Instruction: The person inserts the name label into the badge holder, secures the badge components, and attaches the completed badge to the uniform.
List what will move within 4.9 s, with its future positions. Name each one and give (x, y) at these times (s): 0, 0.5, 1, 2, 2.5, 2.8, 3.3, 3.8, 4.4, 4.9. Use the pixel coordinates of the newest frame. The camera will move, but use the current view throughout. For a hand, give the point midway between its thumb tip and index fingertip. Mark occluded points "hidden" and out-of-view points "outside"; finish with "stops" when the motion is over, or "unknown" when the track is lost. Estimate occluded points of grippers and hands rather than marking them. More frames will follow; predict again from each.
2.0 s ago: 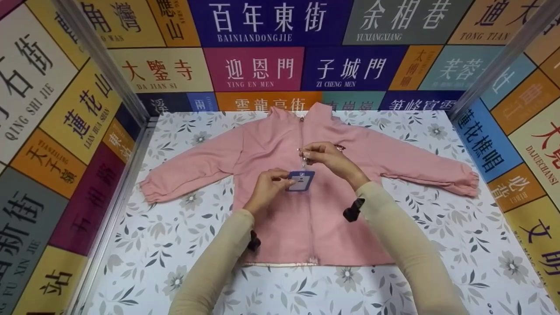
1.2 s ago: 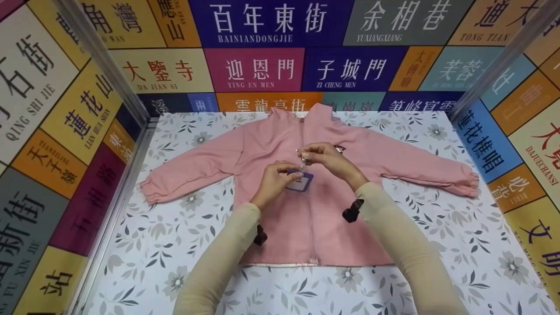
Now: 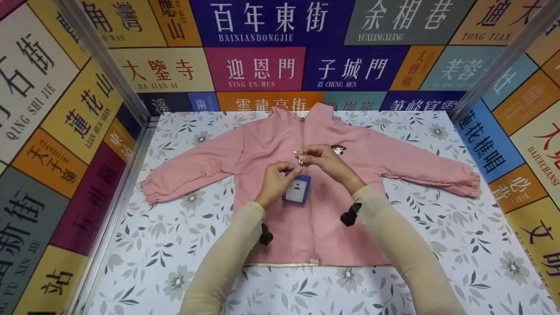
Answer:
blue badge holder with clip: (297, 188) (295, 187) (293, 187) (283, 185) (278, 185) stops
left hand: (307, 166) (305, 165) (302, 164) (273, 150) (271, 149) (272, 147) (271, 149) stops
right hand: (303, 152) (303, 149) (301, 149) (291, 149) (286, 150) (286, 149) (285, 151) stops

